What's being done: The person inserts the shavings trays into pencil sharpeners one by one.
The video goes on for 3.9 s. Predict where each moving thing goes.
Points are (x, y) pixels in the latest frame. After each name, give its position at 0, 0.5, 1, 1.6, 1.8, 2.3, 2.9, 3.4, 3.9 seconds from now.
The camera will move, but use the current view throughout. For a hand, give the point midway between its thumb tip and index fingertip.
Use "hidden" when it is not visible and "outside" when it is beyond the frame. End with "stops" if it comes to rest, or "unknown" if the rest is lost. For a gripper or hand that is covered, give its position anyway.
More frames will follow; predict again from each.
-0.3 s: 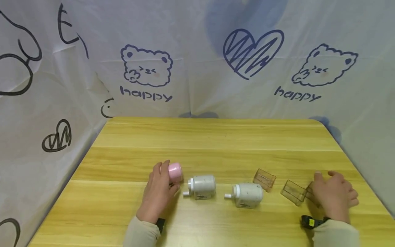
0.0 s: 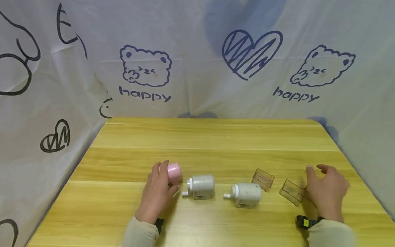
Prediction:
pink pencil sharpener: (172, 173) (172, 173) (172, 173) (172, 173) (172, 173) (188, 174) (216, 217) (211, 217) (210, 217)
clear shavings tray: (264, 179) (264, 179) (262, 179) (263, 179) (263, 180) (264, 177) (264, 165) (258, 182) (255, 229)
left hand: (173, 170) (173, 170) (171, 170) (171, 170) (171, 169) (189, 171) (216, 213) (208, 215) (205, 214)
right hand: (305, 164) (259, 173) (260, 177) (260, 177) (261, 178) (264, 175) (261, 166) (260, 181) (257, 214)

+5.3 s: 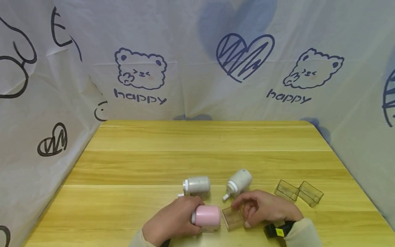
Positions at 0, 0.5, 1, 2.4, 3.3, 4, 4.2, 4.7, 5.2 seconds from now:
clear shavings tray: (233, 218) (232, 222) (229, 220) (226, 220) stops
right hand: (237, 211) (237, 217) (232, 216) (229, 216) (228, 215) stops

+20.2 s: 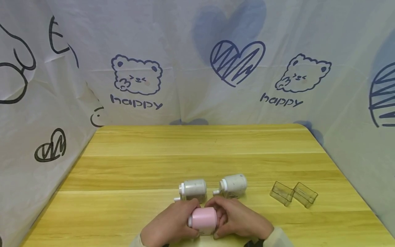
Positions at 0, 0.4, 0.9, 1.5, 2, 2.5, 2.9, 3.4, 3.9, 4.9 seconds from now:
pink pencil sharpener: (203, 220) (203, 220) (203, 220) (203, 220) (203, 220) (203, 220) (203, 221) (203, 220) (195, 214) (164, 185)
left hand: (197, 219) (198, 219) (197, 219) (197, 219) (197, 219) (197, 220) (197, 219) (198, 219) (191, 210) (166, 175)
right hand: (208, 217) (208, 217) (208, 217) (207, 217) (207, 217) (207, 217) (207, 217) (207, 217) (207, 216) (270, 164)

